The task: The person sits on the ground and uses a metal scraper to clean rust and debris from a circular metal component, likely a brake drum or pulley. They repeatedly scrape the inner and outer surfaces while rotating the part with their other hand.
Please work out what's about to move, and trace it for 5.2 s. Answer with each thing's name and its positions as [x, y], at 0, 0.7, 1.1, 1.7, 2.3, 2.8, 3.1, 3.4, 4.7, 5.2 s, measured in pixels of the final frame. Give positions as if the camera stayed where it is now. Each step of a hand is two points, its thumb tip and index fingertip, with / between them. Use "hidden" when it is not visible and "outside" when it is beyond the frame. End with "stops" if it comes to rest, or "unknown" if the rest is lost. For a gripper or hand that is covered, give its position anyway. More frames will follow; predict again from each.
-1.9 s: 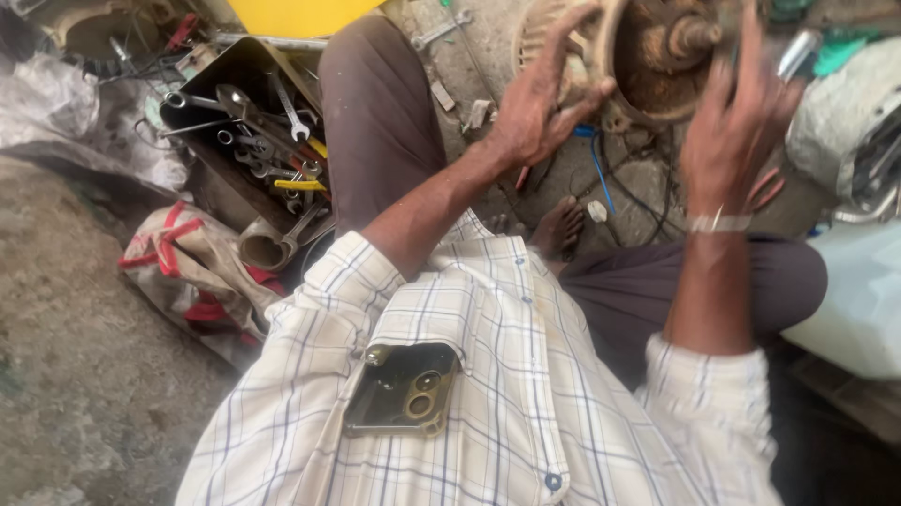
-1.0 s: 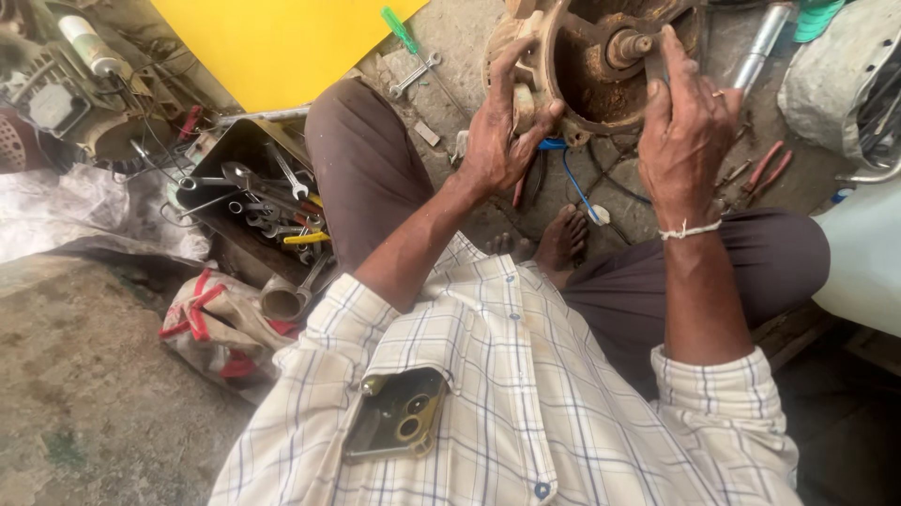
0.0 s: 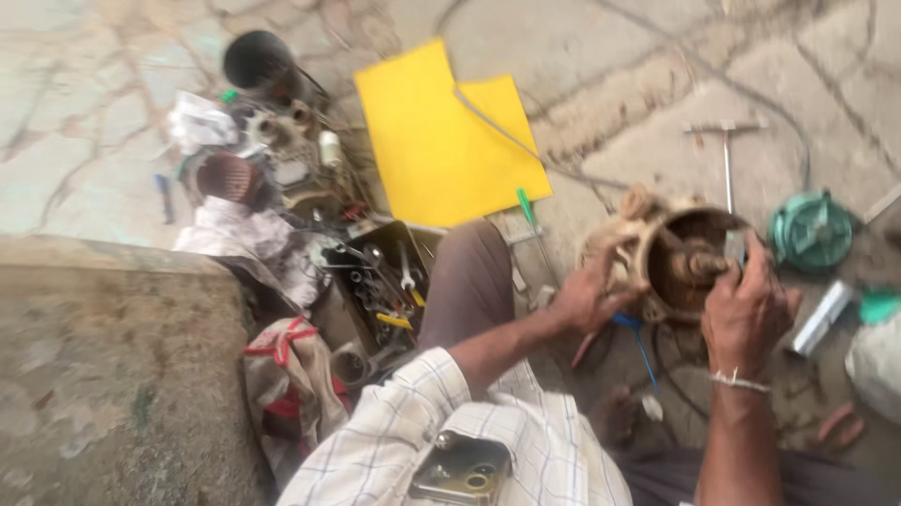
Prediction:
flat metal scraper: [735, 250] [738, 277] [739, 278] [750, 243] [750, 251] [746, 259] [740, 251] stops
right hand: [726, 262]/[746, 232] [716, 289]/[740, 265] [720, 292]/[742, 267] [746, 258]/[764, 234] [747, 267]/[769, 241] [740, 279]/[761, 258] stops

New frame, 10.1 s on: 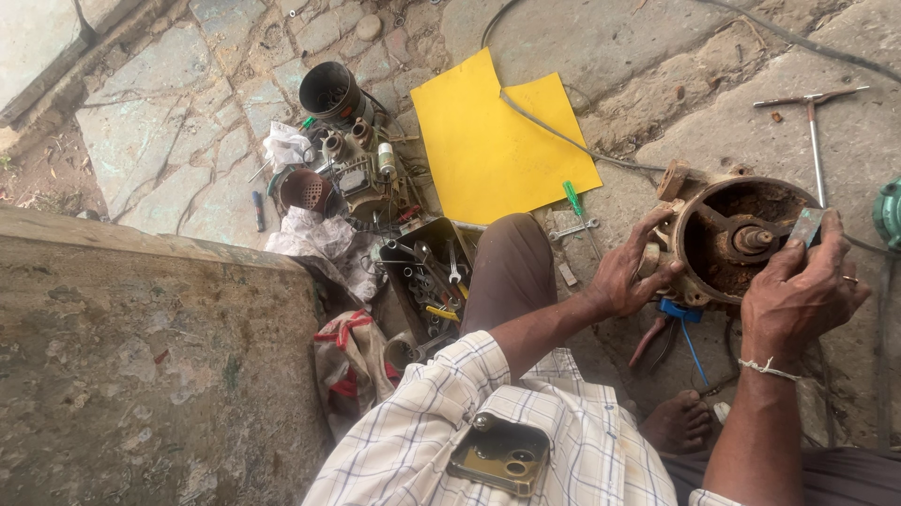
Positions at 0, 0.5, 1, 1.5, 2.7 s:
flat metal scraper: [805, 228] [806, 236] [816, 247] [784, 218] [792, 254]
left hand: [679, 269]/[665, 212] [681, 276]/[677, 236] [687, 274]/[673, 217] stops
right hand: [797, 258]/[827, 231] [804, 259]/[831, 225] [821, 270]/[842, 232] [802, 247]/[801, 209] [801, 263]/[805, 227]

